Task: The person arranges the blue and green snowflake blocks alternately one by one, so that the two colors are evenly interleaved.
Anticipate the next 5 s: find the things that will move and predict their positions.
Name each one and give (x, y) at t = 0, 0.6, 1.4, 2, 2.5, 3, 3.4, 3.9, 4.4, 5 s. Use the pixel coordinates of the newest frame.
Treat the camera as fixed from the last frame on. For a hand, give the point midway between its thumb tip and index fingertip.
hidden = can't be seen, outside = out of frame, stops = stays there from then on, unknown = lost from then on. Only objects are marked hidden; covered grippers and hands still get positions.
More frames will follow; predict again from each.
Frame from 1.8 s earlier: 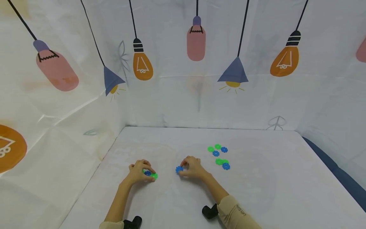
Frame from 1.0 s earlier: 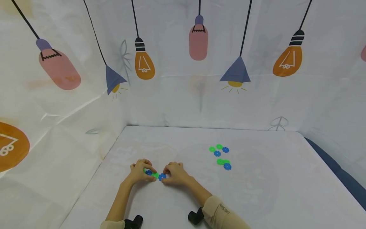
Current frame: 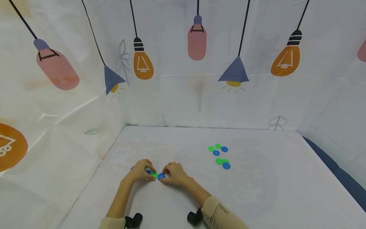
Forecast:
green snowflake block: (211, 149) (211, 149) (211, 149) (211, 149) (211, 148) (211, 149) (211, 149) (211, 149) (192, 158) (175, 172)
left hand: (154, 178) (154, 179) (154, 179) (154, 179) (154, 179) (156, 178) (162, 180) stops
right hand: (161, 180) (170, 175) (225, 161) (215, 151) (215, 151) (215, 152) (215, 152) (214, 151) (195, 161) (177, 175)

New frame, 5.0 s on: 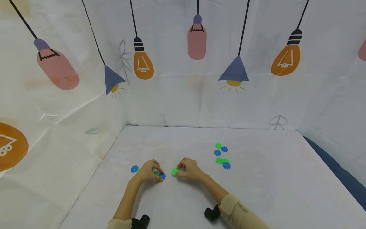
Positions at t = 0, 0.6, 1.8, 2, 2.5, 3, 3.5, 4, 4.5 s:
green snowflake block: (175, 172) (169, 178) stops
right hand: (177, 174) (171, 181) (192, 168) (205, 163) (225, 163) (229, 167) stops

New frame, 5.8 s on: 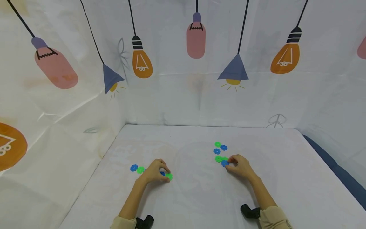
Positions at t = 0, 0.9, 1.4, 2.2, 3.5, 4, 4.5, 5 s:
blue snowflake block: (225, 163) (190, 169) (177, 175) stops
right hand: (229, 167) (193, 172) (180, 179) (177, 180) (229, 162) stops

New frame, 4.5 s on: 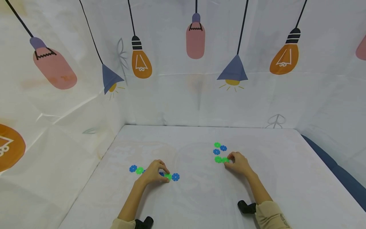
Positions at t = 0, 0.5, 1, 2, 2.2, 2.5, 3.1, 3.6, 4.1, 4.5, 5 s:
green snowflake block: (225, 160) (225, 161) (225, 161) (221, 162) (216, 161) (214, 158) (201, 162) (185, 177) stops
green snowflake block: (218, 160) (218, 160) (218, 160) (216, 161) (212, 161) (207, 158) stops
left hand: (169, 181) (169, 181) (177, 181) stops
right hand: (229, 164) (229, 164) (229, 165) (225, 165) (219, 165) (217, 161) (204, 166) (187, 180) (185, 182) (184, 181) (198, 167)

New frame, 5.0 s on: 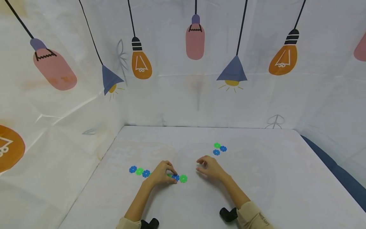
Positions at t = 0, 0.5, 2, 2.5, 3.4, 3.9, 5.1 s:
right hand: (198, 168) (221, 154) (219, 154) (220, 156) stops

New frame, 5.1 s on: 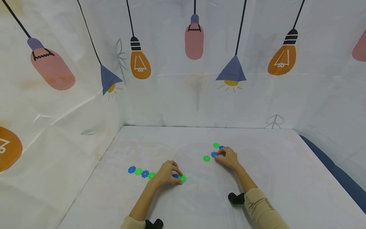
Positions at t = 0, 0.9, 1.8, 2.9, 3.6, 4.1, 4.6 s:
blue snowflake block: (214, 155) (195, 173) (190, 177) stops
right hand: (219, 158) (199, 176) (193, 180) (208, 163) stops

